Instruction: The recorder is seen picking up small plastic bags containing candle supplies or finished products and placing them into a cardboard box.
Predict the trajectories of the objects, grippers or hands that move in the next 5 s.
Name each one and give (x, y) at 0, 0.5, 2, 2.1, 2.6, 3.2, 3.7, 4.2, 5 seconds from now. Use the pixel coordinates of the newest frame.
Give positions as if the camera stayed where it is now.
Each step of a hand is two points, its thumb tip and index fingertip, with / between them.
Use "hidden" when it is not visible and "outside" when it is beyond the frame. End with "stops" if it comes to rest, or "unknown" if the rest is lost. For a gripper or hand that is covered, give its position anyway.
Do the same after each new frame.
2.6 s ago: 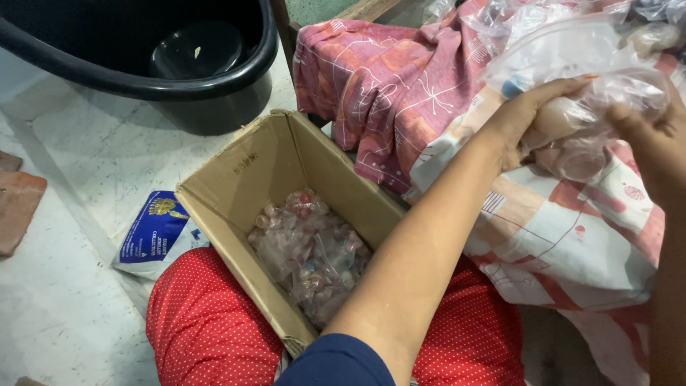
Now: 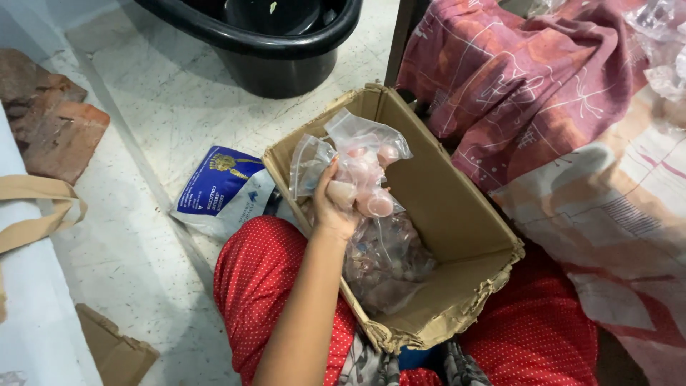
clear bags of pink candle cups: (362, 172) (366, 171) (398, 225) (393, 221) (377, 196) (378, 200) (384, 206) (393, 240) (363, 204)
clear zip bag with reddish pieces: hidden (452, 235) (458, 214) (459, 212) (424, 241) (408, 262) (404, 283) (404, 283) (396, 272)
clear zip bag with blue and pale pieces: (314, 166) (316, 167) (370, 191) (366, 185) (336, 174) (335, 176) (347, 178) (390, 205) (322, 177)
left hand: (331, 163)/(353, 155) (335, 163)/(358, 156) (392, 206)/(405, 197) (386, 200)/(397, 197) (361, 176)/(370, 180) (360, 179)/(369, 181) (371, 185)/(380, 186) (401, 221)/(405, 224) (345, 180)/(353, 179)
right hand: (642, 223)/(619, 224) (473, 221)/(472, 218) (463, 218)/(459, 208) (463, 217)/(460, 210) (435, 228)/(435, 228) (439, 254)/(431, 249) (430, 212)/(422, 205) (433, 218)/(426, 217) (422, 246)/(418, 240)

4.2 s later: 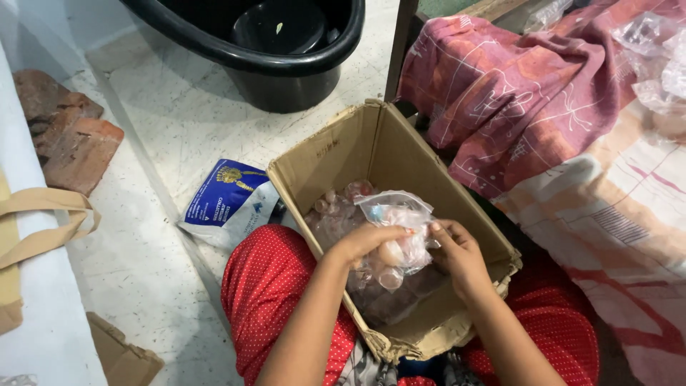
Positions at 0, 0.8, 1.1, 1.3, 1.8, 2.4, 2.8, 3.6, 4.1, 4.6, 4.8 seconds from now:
clear bags of pink candle cups: (397, 249) (367, 213) (367, 214) (371, 217) (362, 210) (363, 212) (365, 212) (383, 258) (384, 279) (386, 255) (380, 240)
clear zip bag with reddish pieces: (405, 298) (399, 279) (403, 273) (404, 270) (396, 276) (396, 275) (398, 277) hidden hidden hidden hidden
clear zip bag with blue and pale pieces: (393, 214) (327, 187) (326, 187) (332, 188) (318, 186) (319, 187) (322, 188) (379, 211) (407, 239) (434, 198) (457, 199)
left hand: (405, 230)/(409, 233) (350, 189)/(358, 188) (350, 190)/(357, 191) (353, 191)/(361, 192) (340, 187)/(349, 186) (341, 188)/(350, 188) (344, 189)/(351, 188) (394, 228)/(395, 229) (414, 244)/(414, 241) (383, 204)/(388, 216) (377, 203)/(379, 213)
right hand: (436, 227)/(429, 226) (426, 254)/(422, 249) (427, 241)/(424, 235) (415, 245)/(413, 242) (411, 271)/(413, 271) (418, 259)/(419, 258) (411, 246)/(420, 242) (412, 201)/(410, 191) (415, 232)/(413, 225) (457, 197)/(454, 184) (470, 196)/(469, 181)

